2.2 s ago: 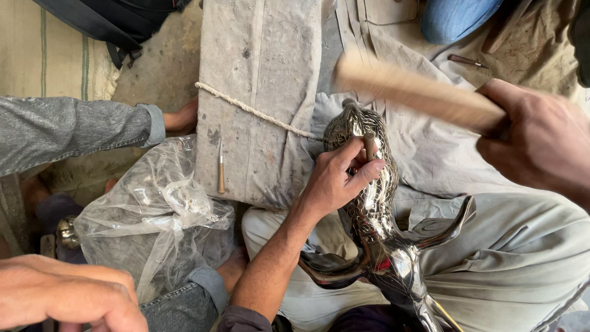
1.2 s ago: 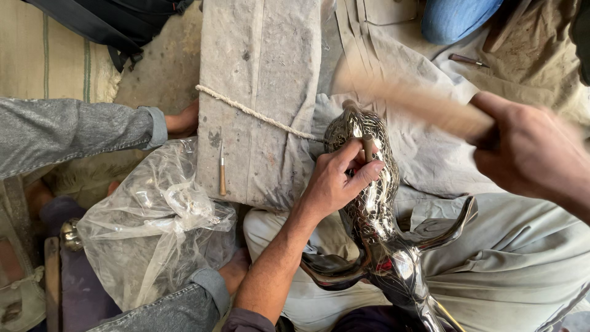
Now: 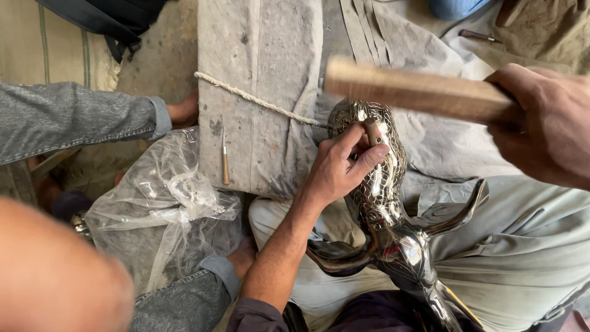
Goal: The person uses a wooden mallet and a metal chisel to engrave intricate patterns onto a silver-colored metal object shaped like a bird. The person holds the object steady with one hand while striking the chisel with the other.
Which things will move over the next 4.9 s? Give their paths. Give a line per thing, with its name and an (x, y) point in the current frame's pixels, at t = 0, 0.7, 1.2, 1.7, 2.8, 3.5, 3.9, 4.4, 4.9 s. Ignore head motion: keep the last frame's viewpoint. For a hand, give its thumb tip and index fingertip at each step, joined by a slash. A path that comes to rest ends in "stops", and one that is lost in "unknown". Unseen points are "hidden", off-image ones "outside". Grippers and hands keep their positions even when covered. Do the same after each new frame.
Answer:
flat wooden mallet stick: (447, 98) (457, 96) (457, 97) (455, 85) (428, 89) (437, 68) (407, 87) (429, 96) (427, 98)
small engraving chisel: (374, 136) (375, 136) (370, 132) (367, 128) (355, 125) (348, 126) (345, 124) stops
left hand: (385, 150)/(378, 140) (383, 146)/(374, 137) (382, 143)/(378, 134) (377, 140)/(372, 128) (368, 137)/(367, 124) (359, 136)/(354, 131) (354, 131)/(352, 127) stops
right hand: (493, 126)/(494, 103) (517, 107)/(507, 78) (507, 104)/(506, 94) (500, 102)/(489, 85) (498, 108)/(483, 94) (478, 138)/(478, 75) (479, 96)/(459, 65) (488, 95)/(469, 78) (461, 97)/(456, 69)

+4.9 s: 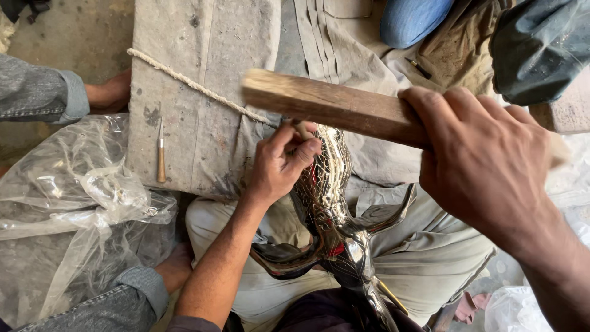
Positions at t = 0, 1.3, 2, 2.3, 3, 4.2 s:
flat wooden mallet stick: (392, 119) (355, 79) (369, 83) (352, 48) (356, 80) (375, 63)
left hand: (317, 143)/(316, 135) (314, 139)/(310, 129) (313, 140)/(311, 133) (312, 140)/(313, 131) (316, 141)/(316, 128) (322, 155)/(312, 151)
right hand: (421, 121)/(418, 96) (403, 84)/(392, 81) (411, 91)/(394, 80) (395, 105)/(387, 83) (415, 110)/(404, 101) (396, 118)/(403, 92)

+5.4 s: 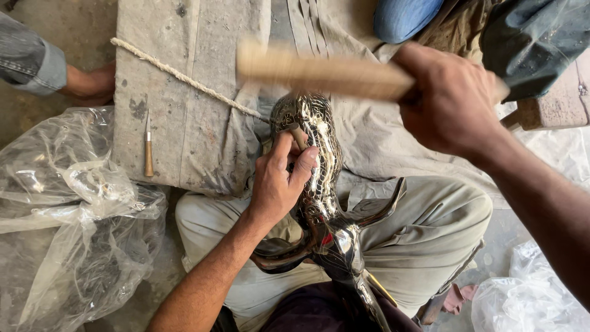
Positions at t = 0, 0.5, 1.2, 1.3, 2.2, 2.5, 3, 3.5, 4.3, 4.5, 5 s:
flat wooden mallet stick: (367, 79) (376, 97) (376, 92) (395, 113) (400, 106) (387, 107) (397, 114) (407, 113) (408, 136) (427, 130) (449, 156)
small engraving chisel: (301, 140) (300, 140) (270, 136) (271, 139) (313, 137) (316, 139) (316, 141) (315, 141) (313, 142) (283, 156) (250, 205)
engraved silver elephant figurine: (319, 198) (319, 198) (319, 198) (319, 198) (319, 198) (319, 198) (319, 198) (319, 198) (319, 198) (319, 198) (317, 214)
left hand: (313, 149)/(307, 146) (314, 148)/(308, 144) (280, 133)/(274, 125) (282, 139)/(275, 129) (323, 153)/(309, 138) (326, 155)/(312, 139) (326, 157)/(317, 142) (326, 157)/(314, 146) (324, 157)/(313, 141) (293, 170)/(287, 160) (265, 211)/(259, 200)
right hand: (411, 97)/(402, 82) (409, 92)/(403, 90) (416, 111)/(410, 103) (420, 115)/(421, 114) (427, 111)/(423, 110) (422, 117)/(418, 115) (426, 117)/(422, 119) (436, 118)/(431, 119) (448, 147)/(445, 145) (418, 188)/(434, 158) (410, 183)/(416, 175)

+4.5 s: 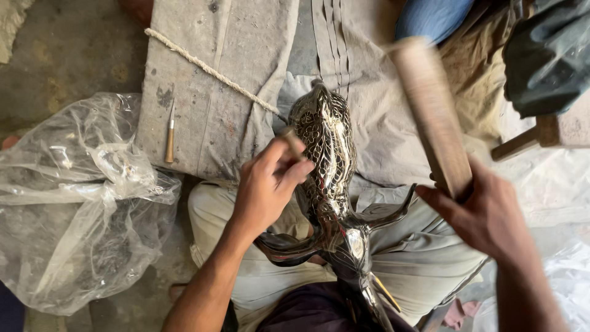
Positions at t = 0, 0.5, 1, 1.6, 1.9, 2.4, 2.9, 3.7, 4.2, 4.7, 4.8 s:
flat wooden mallet stick: (441, 134) (461, 160) (477, 164) (529, 141) (480, 140) (437, 135) (403, 138) (382, 135) (392, 133) (410, 130) (406, 135)
small engraving chisel: (298, 150) (261, 197) (309, 229) (312, 177) (317, 182) (315, 182) (320, 182) (315, 182) stops
engraved silver elephant figurine: (332, 196) (331, 205) (359, 206) stops
left hand: (307, 165)/(301, 154) (277, 203)/(270, 193) (319, 236)/(316, 229) (324, 185)/(316, 163) (327, 185)/(323, 177) stops
right hand: (428, 191)/(446, 162) (421, 185)/(427, 178) (449, 174)/(447, 176) (474, 186)/(499, 166) (475, 192)/(495, 147) (453, 139)/(426, 101) (414, 125)/(381, 115) (401, 138)/(380, 109) (417, 136)/(392, 108) (413, 123)/(396, 114) (406, 121)/(388, 107)

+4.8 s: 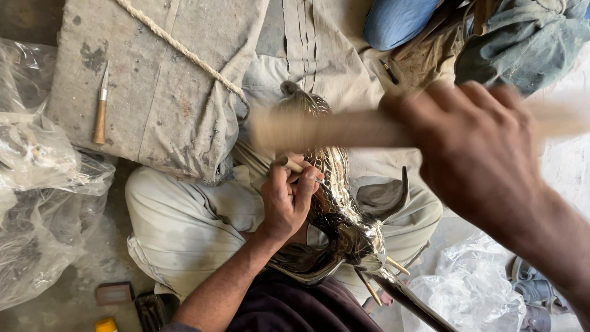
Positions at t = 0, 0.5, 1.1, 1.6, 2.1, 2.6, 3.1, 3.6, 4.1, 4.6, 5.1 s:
flat wooden mallet stick: (415, 126) (439, 147) (436, 108) (450, 52) (462, 49) (438, 51) (441, 83) (447, 103) (447, 101) (428, 75) (444, 104)
small engraving chisel: (299, 169) (278, 154) (312, 132) (313, 129) (314, 129) (315, 129) (314, 129) (314, 132) stops
left hand: (310, 172)/(305, 167) (289, 159)/(280, 148) (327, 135)/(319, 132) (326, 133)/(319, 124) (325, 134)/(318, 123) (327, 134)/(320, 122) (327, 136)/(321, 124) stops
right hand: (417, 113)/(400, 96) (456, 156)/(476, 140) (455, 112)/(464, 103) (442, 94)/(453, 65) (446, 97)/(453, 58) (459, 100)/(459, 63) (461, 94)/(457, 81) (453, 93)/(466, 94) (465, 99)/(465, 96) (452, 106)/(456, 92) (458, 107)/(455, 99)

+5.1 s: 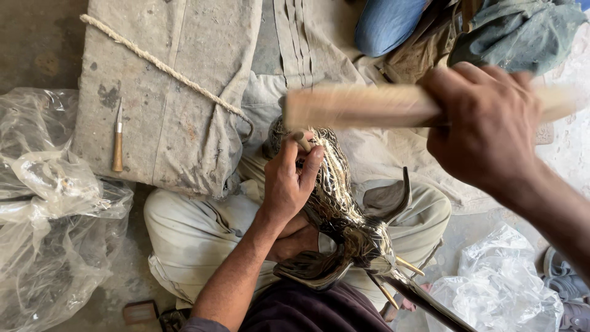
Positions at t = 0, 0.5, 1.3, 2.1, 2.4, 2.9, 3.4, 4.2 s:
flat wooden mallet stick: (429, 106) (424, 98) (409, 96) (421, 109) (426, 112) (428, 115) (435, 117) (462, 255)
small engraving chisel: (305, 144) (305, 142) (304, 144) (306, 145) (306, 146) (307, 146) (309, 149) (275, 259)
left hand: (318, 149)/(312, 137) (317, 148)/(312, 136) (318, 151)/(312, 139) (320, 151)/(314, 143) (319, 154)/(313, 143) (321, 155)/(315, 146) (322, 157)/(316, 143) (279, 264)/(280, 260)
right hand: (442, 108)/(438, 101) (446, 100)/(441, 88) (437, 106)/(437, 94) (432, 115)/(435, 108) (444, 106)/(445, 105) (439, 117)/(435, 112) (448, 110)/(452, 113) (440, 262)/(438, 263)

